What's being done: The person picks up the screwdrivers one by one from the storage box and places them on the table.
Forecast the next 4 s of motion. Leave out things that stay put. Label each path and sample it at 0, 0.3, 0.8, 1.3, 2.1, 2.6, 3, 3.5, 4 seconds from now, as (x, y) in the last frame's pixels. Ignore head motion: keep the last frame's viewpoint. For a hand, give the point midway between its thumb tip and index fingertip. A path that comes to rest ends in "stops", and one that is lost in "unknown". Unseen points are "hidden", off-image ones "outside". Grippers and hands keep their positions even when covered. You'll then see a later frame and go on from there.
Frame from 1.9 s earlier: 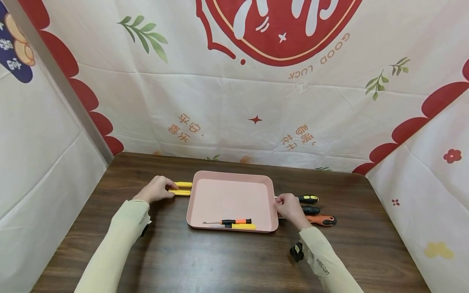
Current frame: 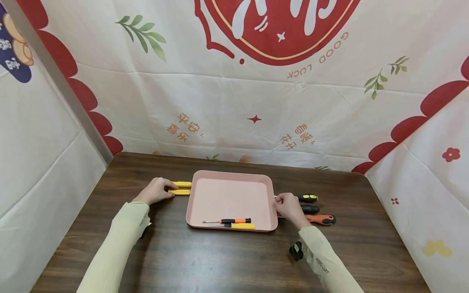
left hand: (183, 192) (183, 190) (188, 179) (209, 175) (241, 198) (246, 206) (244, 211) (240, 219) (238, 220)

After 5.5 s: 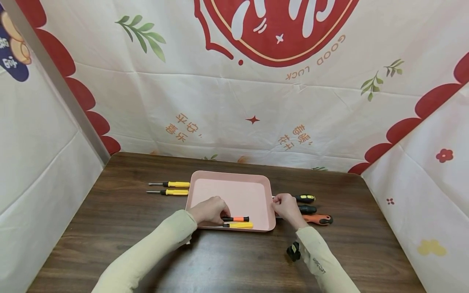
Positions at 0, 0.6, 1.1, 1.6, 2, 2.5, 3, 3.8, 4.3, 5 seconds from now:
small black and orange screwdriver: (227, 219) (228, 215) (222, 203) (209, 196) (196, 194) (182, 194) (168, 197) (160, 199) (164, 200) (166, 200)
left hand: (234, 221) (234, 216) (228, 204) (216, 197) (203, 195) (187, 196) (174, 198) (168, 201) (172, 201) (174, 201)

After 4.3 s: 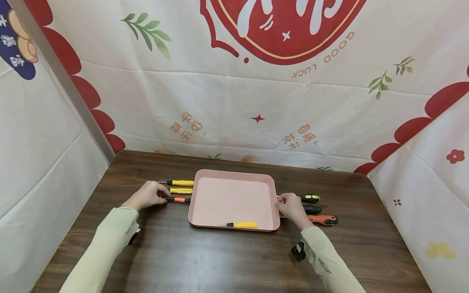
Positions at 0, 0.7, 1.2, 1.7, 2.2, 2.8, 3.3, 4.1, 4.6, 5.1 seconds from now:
left hand: (176, 199) (178, 200) (178, 199) (179, 199) (179, 195) (205, 187) (234, 195) (247, 212) (248, 219) (244, 222)

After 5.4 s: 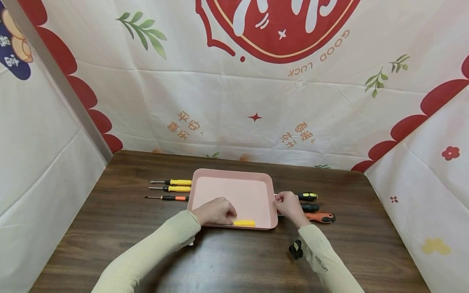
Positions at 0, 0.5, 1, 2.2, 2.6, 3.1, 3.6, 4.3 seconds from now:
yellow-handled screwdriver: (233, 223) (232, 220) (232, 221) (216, 201) (199, 195) (179, 194) (167, 198) (161, 204)
left hand: (241, 221) (240, 222) (240, 223) (225, 202) (208, 196) (188, 196) (176, 200) (170, 205)

